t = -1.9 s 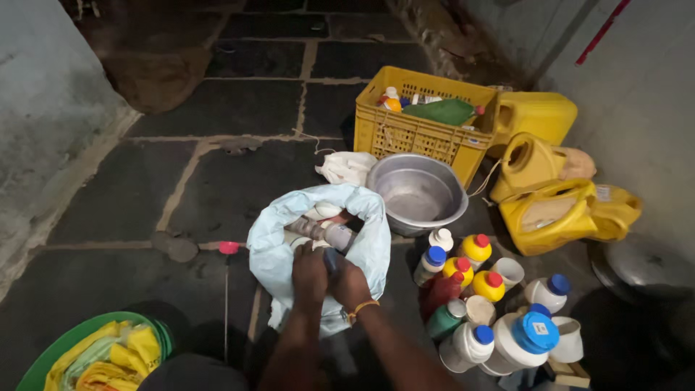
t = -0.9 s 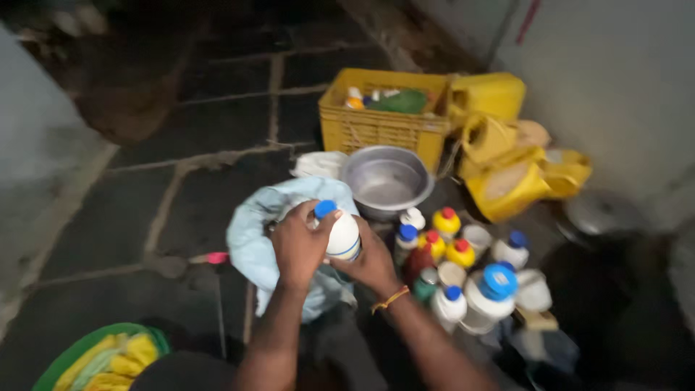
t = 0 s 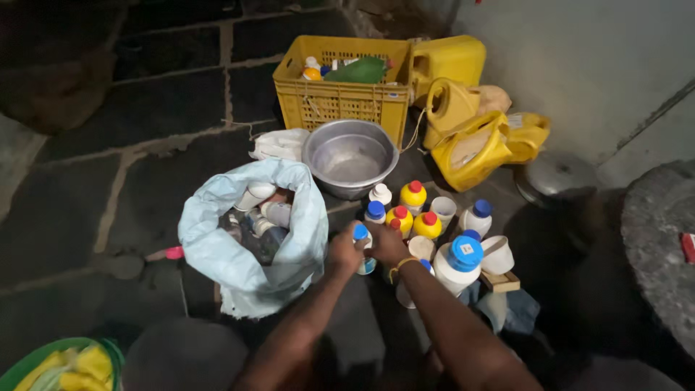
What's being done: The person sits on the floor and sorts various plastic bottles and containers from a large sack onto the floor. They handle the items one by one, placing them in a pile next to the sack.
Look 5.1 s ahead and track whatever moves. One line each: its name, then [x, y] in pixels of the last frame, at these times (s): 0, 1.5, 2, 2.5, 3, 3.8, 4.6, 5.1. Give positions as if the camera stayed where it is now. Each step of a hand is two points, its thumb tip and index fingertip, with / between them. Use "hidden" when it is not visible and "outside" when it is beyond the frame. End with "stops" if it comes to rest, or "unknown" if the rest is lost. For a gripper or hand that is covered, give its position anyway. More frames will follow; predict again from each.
uncapped white bottle with blue label: hidden hidden hidden hidden hidden [367, 247] [364, 263] [364, 263]
left hand: [368, 240]/[359, 225] [290, 204]/[289, 203] [265, 228]/[258, 229] [270, 222]/[253, 222] [284, 228]/[258, 226] [355, 271]/[356, 236] [371, 279]/[361, 252] [369, 273]/[362, 249]
right hand: [363, 253]/[361, 225] [326, 239]/[324, 237] [280, 243]/[283, 242] [285, 253]/[286, 248] [289, 264]/[287, 252] [388, 222]/[389, 207] [366, 266]/[363, 247] [369, 253]/[365, 251]

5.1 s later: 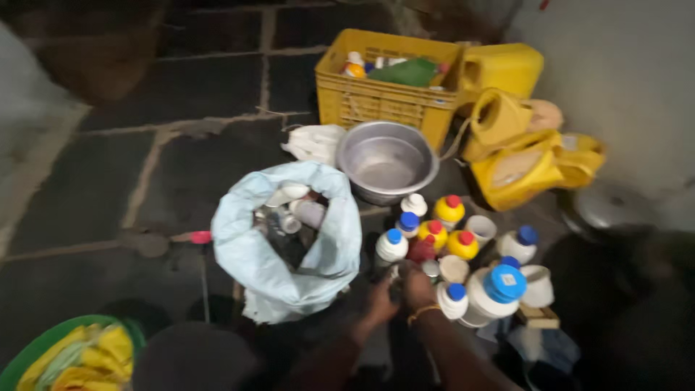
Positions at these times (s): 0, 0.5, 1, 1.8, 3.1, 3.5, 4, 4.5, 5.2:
tall clear plastic bottle: [279, 241] [279, 241] [279, 241] [277, 239] [367, 228] [399, 260] [423, 316] [421, 318] [406, 317]
left hand: [400, 292]/[396, 265] [367, 261]/[359, 263] [284, 261]/[278, 247] [289, 256]/[291, 252] [308, 216]/[301, 197] [362, 217]/[357, 213] [420, 299]/[417, 284] [414, 311]/[417, 297] [333, 230]/[329, 224]
right hand: [402, 271]/[398, 267] [380, 270]/[385, 257] [311, 282]/[304, 266] [287, 278]/[290, 268] [411, 254]/[415, 224] [435, 281]/[431, 250] [412, 322]/[414, 280] [421, 317]/[424, 298] [372, 287]/[376, 257]

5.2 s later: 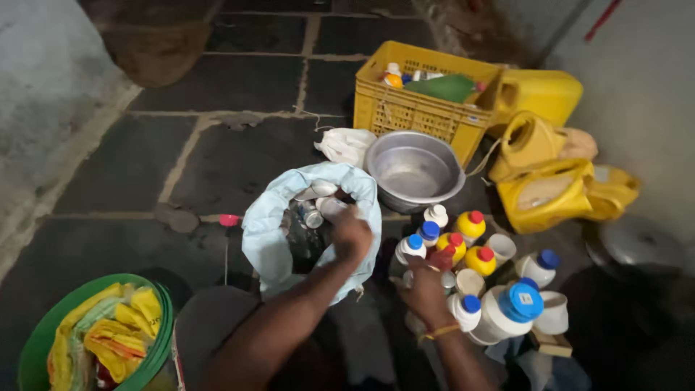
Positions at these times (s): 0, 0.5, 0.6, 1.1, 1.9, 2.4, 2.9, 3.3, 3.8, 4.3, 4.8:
white bottle with lilac label: [331, 207] [331, 207] [331, 207] [328, 220] [341, 222] [429, 303] [398, 306] [388, 291] [389, 281] [394, 278] [394, 278]
white bottle with blue cap: [317, 190] [317, 190] [317, 190] [317, 190] [317, 190] [317, 190] [317, 190] [322, 193] [329, 196] [335, 198] [334, 198]
left hand: [362, 224]/[358, 218] [359, 251]/[356, 254] [353, 245]/[351, 246] [338, 229]/[339, 228] [354, 219]/[346, 219] [426, 332]/[415, 292] [398, 317]/[397, 299] [370, 265]/[363, 262] [337, 209]/[337, 196] [347, 200]/[343, 187] [351, 205]/[348, 185]
right hand: [395, 281]/[402, 253] [360, 240]/[359, 236] [364, 244]/[368, 242] [341, 236]/[345, 218] [358, 261]/[369, 237] [434, 301]/[439, 276] [400, 315]/[402, 296] [391, 290]/[385, 277] [390, 292]/[397, 263] [395, 283]/[396, 268] [402, 275]/[402, 254]

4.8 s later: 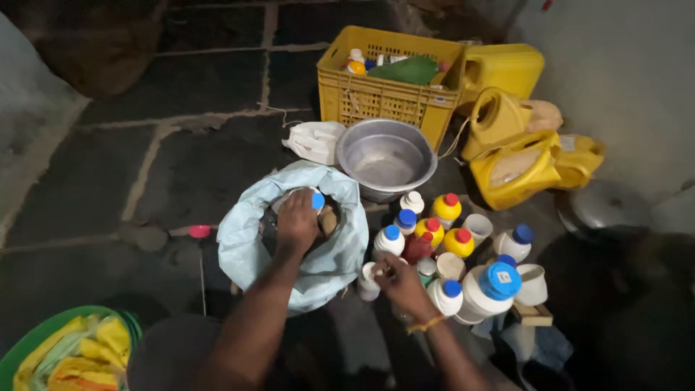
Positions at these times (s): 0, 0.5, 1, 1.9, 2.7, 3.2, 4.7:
white bottle with blue cap: [299, 203] [375, 290] [384, 314] [376, 309] stops
coiled wire ring: hidden hidden hidden hidden hidden [283, 231] [359, 237]
left hand: [318, 209]/[311, 188] [384, 268]/[374, 247] [389, 309]/[386, 296] [343, 242]/[337, 244] [318, 192]/[306, 185] [269, 208]/[272, 214] [317, 242]/[323, 242]
right hand: [375, 276]/[375, 254] [405, 287]/[404, 248] [394, 309]/[384, 290] [377, 277]/[375, 259] [357, 262]/[350, 253] [355, 271]/[348, 265] [392, 270]/[388, 267]

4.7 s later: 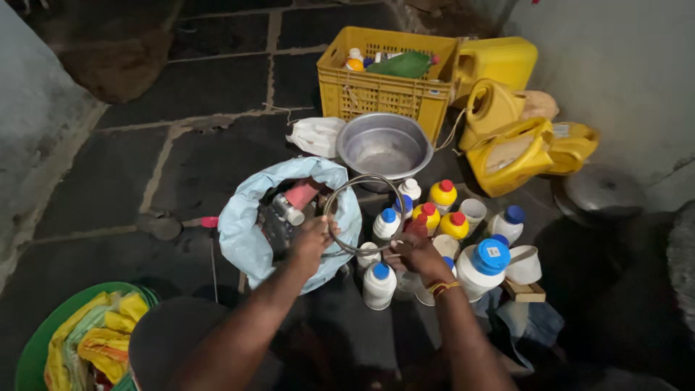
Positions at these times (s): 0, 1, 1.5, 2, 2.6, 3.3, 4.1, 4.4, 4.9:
coiled wire ring: [365, 214] [326, 162] [179, 223] [199, 280] stops
pink bottle with perforated cap: [303, 193] [303, 193] [303, 193] [303, 193] [303, 193] [303, 193] [311, 202] [314, 205] [320, 215]
left hand: [326, 220]/[332, 221] [307, 201]/[306, 207] [197, 237]/[194, 243] [209, 253]/[207, 255] [311, 234]/[303, 221] [309, 247]/[296, 223] [321, 186]/[313, 176] [322, 193]/[314, 184] [336, 221]/[332, 210]
right hand: [395, 242]/[392, 241] [397, 236]/[392, 230] [386, 235]/[380, 235] [384, 238]/[379, 238] [376, 251]/[370, 249] [368, 261]/[363, 259] [323, 231]/[319, 217] [330, 232]/[327, 222] [345, 239]/[340, 243]

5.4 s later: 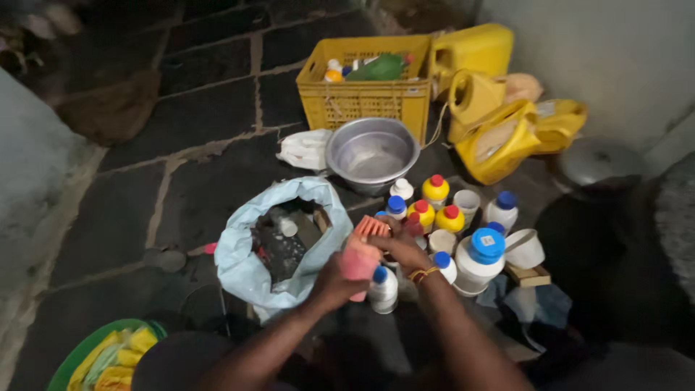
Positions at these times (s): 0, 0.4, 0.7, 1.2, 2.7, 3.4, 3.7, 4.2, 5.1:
pink bottle with perforated cap: [362, 255] [353, 265] [336, 282] hidden hidden hidden hidden hidden [347, 282]
small clear bottle with white cap: [283, 223] [283, 223] [283, 223] [283, 223] [283, 223] [283, 223] [287, 225] [293, 230] [345, 234]
left hand: [369, 283]/[359, 263] [363, 289]/[354, 263] [345, 284]/[336, 274] [352, 303]/[339, 284] [280, 249]/[282, 247] [285, 238]/[287, 237] [291, 238]/[293, 237] [297, 236]/[299, 236] [349, 223]/[341, 235]
right hand: [365, 239]/[369, 221] [347, 284]/[349, 253] [331, 283]/[336, 272] [344, 278]/[346, 275] [337, 270]/[333, 267] [292, 241]/[290, 228] [291, 235]/[291, 221] [290, 230]/[294, 220] [341, 248]/[343, 221]

